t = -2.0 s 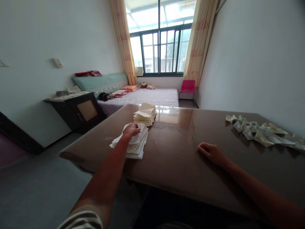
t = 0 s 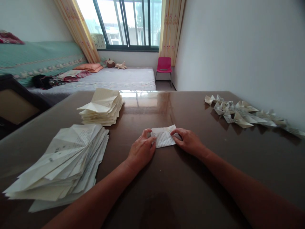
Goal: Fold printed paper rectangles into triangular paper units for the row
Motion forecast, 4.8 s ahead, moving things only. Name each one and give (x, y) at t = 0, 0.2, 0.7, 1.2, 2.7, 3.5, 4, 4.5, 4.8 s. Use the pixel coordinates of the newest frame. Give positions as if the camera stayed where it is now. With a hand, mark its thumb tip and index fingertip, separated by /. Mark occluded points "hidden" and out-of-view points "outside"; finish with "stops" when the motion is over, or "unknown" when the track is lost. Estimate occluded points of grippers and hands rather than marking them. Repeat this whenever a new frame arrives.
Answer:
white printed paper sheet: (163, 136) (163, 136) (164, 136) (165, 135) (167, 146) (164, 141) stops
left hand: (155, 143)/(157, 140) (154, 142)/(157, 135) (166, 156)/(171, 147) (164, 153)/(168, 147) (162, 150)/(165, 148) (157, 155)/(160, 154) (165, 161)/(167, 146) (164, 161)/(166, 148) (164, 160)/(166, 149)
right hand: (174, 137)/(171, 136) (174, 137)/(172, 136) (177, 135)/(175, 132) (181, 150)/(173, 147) (176, 158)/(168, 151) (169, 139)/(175, 142) (169, 138)/(176, 143) (170, 138)/(171, 133) (170, 138)/(170, 130)

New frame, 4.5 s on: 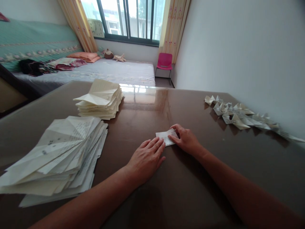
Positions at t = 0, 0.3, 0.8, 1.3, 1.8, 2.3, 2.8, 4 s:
white printed paper sheet: (165, 137) (165, 138) (167, 135) (166, 138) (164, 138) (164, 138) (161, 129) (159, 132)
left hand: (164, 157)/(167, 145) (164, 157)/(166, 146) (161, 155)/(166, 145) (160, 155)/(163, 148) (158, 150)/(157, 151) (151, 141)/(152, 138) (150, 140)/(156, 135) (156, 148)/(162, 144)
right hand: (170, 136)/(171, 131) (170, 135)/(171, 127) (164, 176)/(161, 140) (170, 165)/(171, 138) (166, 145)/(159, 129) (167, 133)/(164, 133) (171, 136)/(168, 137) (170, 136)/(173, 138)

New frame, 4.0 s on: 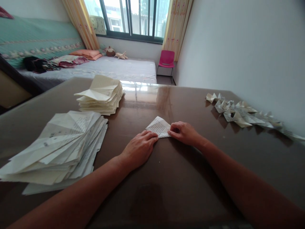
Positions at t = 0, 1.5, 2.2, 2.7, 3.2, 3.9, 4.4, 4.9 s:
white printed paper sheet: (159, 128) (160, 128) (158, 128) (159, 134) (159, 131) (159, 130) (159, 130) (162, 129)
left hand: (155, 143)/(161, 140) (157, 146)/(163, 139) (144, 136)/(152, 124) (154, 143)/(158, 143) (155, 136)/(153, 138) (155, 134)/(153, 133) (155, 134)/(154, 131) (156, 140)/(164, 135)
right hand: (169, 132)/(173, 134) (173, 142)/(167, 141) (169, 137)/(164, 135) (168, 134)/(164, 136) (164, 140)/(165, 139) (162, 136)/(166, 139) (162, 136)/(166, 139) (172, 132)/(167, 133)

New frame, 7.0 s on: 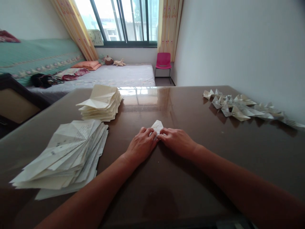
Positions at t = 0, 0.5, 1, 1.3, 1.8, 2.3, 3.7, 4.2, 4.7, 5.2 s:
white printed paper sheet: (157, 128) (157, 137) (161, 140) stops
left hand: (158, 140)/(158, 136) (147, 130)/(153, 126) (157, 150)/(158, 141) (153, 147)/(156, 144) (152, 146)/(155, 144) (155, 147)/(155, 143) (156, 146)/(157, 145) (160, 147)/(156, 144) (158, 144)/(159, 142) (158, 144)/(159, 142)
right hand: (162, 140)/(160, 140) (163, 134)/(161, 136) (171, 150)/(160, 137) (170, 143)/(161, 139) (170, 142)/(163, 139) (169, 140)/(161, 138) (169, 143)/(168, 143) (169, 140)/(169, 140) (168, 141)/(167, 140) (170, 143)/(161, 139)

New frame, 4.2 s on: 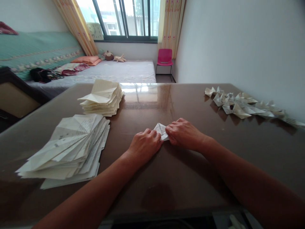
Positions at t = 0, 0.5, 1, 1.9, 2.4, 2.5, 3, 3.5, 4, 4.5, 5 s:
left hand: (161, 141)/(158, 139) (159, 139)/(160, 137) (159, 139)/(160, 137) (154, 132)/(152, 134) (154, 132)/(151, 132) (154, 132)/(151, 132) (159, 140)/(166, 134) (156, 142)/(159, 137) (158, 141)/(165, 134) (156, 142)/(161, 134) (149, 139)/(152, 138)
right hand: (170, 135)/(170, 135) (169, 137)/(168, 135) (171, 138)/(162, 134) (171, 130)/(170, 131) (171, 130)/(172, 130) (170, 130)/(172, 129) (170, 129)/(171, 129) (170, 129)/(171, 129) (166, 132)/(168, 132) (168, 132)/(173, 132) (172, 132)/(177, 132)

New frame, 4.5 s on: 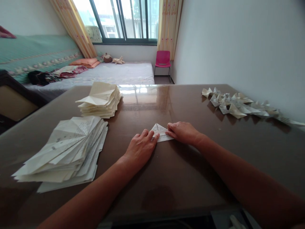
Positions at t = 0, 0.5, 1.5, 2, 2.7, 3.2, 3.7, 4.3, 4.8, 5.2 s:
white printed paper sheet: (161, 133) (159, 134) (161, 133) (161, 133) (163, 133) (159, 132) (160, 129) (167, 137) stops
left hand: (154, 143)/(159, 135) (147, 140)/(150, 139) (151, 140)/(155, 136) (151, 140)/(154, 137) (160, 141)/(157, 134) (166, 142)/(161, 134) (153, 130)/(150, 130) (160, 142)/(166, 139) (167, 146)/(171, 137) (167, 147)/(174, 137)
right hand: (166, 132)/(171, 133) (170, 132)/(175, 133) (172, 127)/(175, 128) (172, 131)/(172, 130) (166, 128)/(171, 131) (160, 129)/(164, 133) (167, 123)/(164, 109) (163, 130)/(157, 123) (171, 131)/(172, 134) (172, 138)/(176, 136)

